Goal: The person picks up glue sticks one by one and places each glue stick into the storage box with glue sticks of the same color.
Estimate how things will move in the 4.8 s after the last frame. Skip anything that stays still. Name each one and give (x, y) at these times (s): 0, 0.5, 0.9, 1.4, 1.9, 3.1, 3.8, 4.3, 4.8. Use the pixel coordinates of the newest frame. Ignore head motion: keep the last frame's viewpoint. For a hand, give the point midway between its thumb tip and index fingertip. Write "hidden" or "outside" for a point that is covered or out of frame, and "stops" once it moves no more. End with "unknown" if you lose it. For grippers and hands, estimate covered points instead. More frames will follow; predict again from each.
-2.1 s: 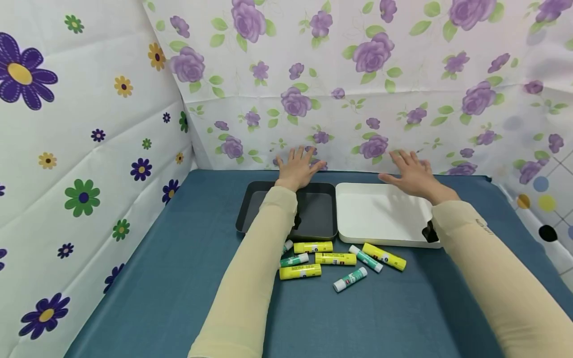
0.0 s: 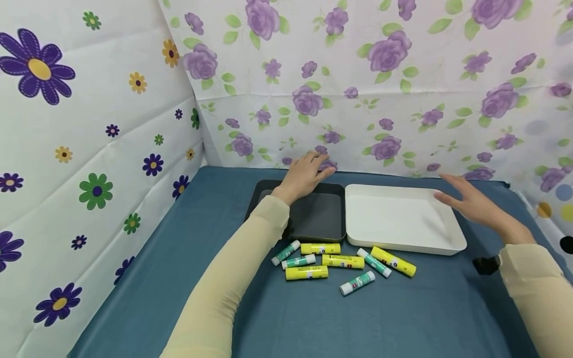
left hand: (327, 163) (329, 172) (332, 179) (333, 192) (334, 207) (337, 245) (321, 255) (318, 260) (314, 268)
right hand: (430, 183) (435, 191) (436, 194) (437, 200) (438, 203) (444, 206) stops

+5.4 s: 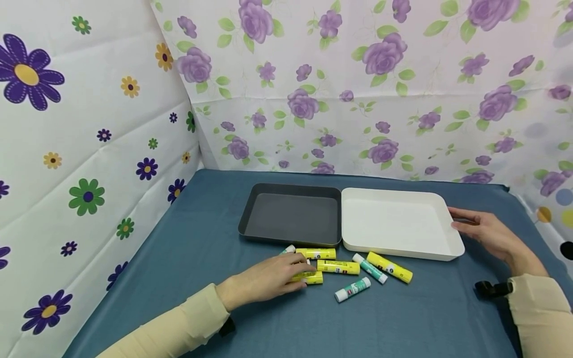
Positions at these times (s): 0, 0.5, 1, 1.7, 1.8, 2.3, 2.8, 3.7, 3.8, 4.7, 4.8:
yellow glue stick: (304, 278) (304, 279) (305, 279) (308, 272) (308, 271) (308, 259) (309, 244) (305, 210) (306, 208) (305, 195) (304, 194)
left hand: (308, 277) (305, 280) (305, 279) (308, 270) (308, 268) (309, 256) (309, 241) (307, 208) (307, 206) (306, 193) (305, 192)

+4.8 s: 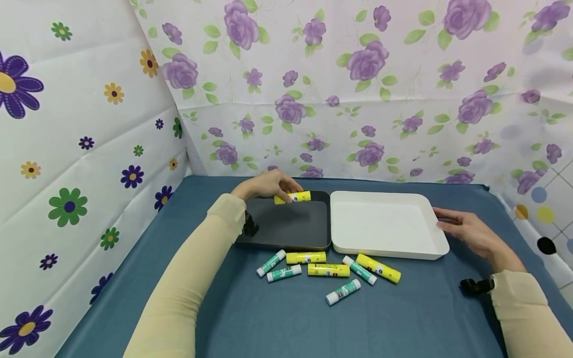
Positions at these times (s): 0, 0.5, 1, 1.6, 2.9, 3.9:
yellow glue stick: (293, 198) (287, 196) (277, 197) (275, 201) (276, 205) (276, 209)
left hand: (294, 196) (289, 194) (279, 195) (276, 200) stops

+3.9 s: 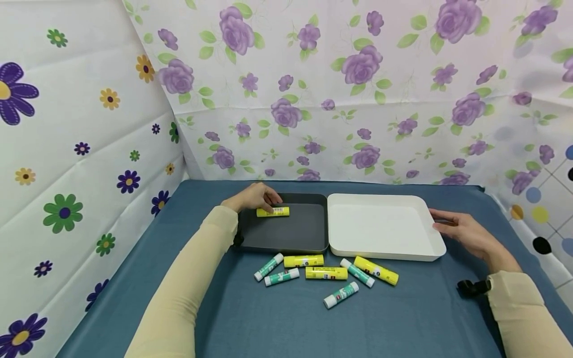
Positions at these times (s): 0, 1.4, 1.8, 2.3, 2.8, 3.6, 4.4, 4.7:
left hand: (274, 207) (274, 200) (272, 208) (270, 226) (269, 241) (270, 254) (269, 261) (269, 261)

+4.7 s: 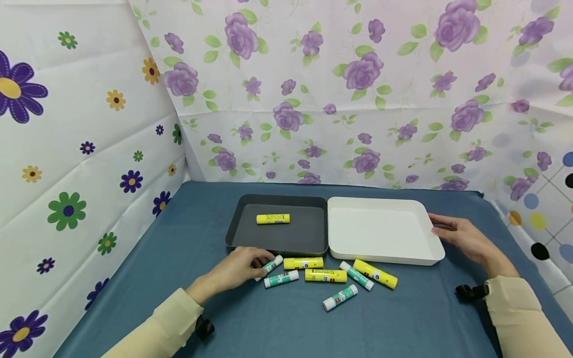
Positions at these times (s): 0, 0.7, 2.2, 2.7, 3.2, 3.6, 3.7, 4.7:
green and white glue stick: (269, 267) (267, 264) (310, 238) (328, 225) (339, 210) (346, 203) (347, 203) (360, 199)
left hand: (269, 263) (267, 259) (307, 234) (324, 220) (336, 207) (343, 201) (344, 200) (356, 197)

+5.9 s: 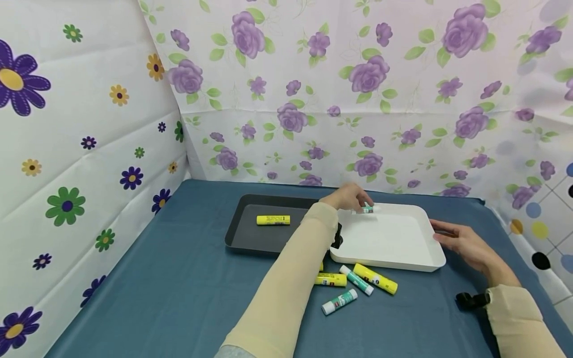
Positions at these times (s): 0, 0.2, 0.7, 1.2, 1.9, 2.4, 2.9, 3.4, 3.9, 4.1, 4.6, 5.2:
left hand: (362, 208) (362, 210) (359, 215) (358, 213) (362, 203) (352, 197) (344, 210) (336, 214) (328, 225) (327, 233) (323, 249) (322, 264)

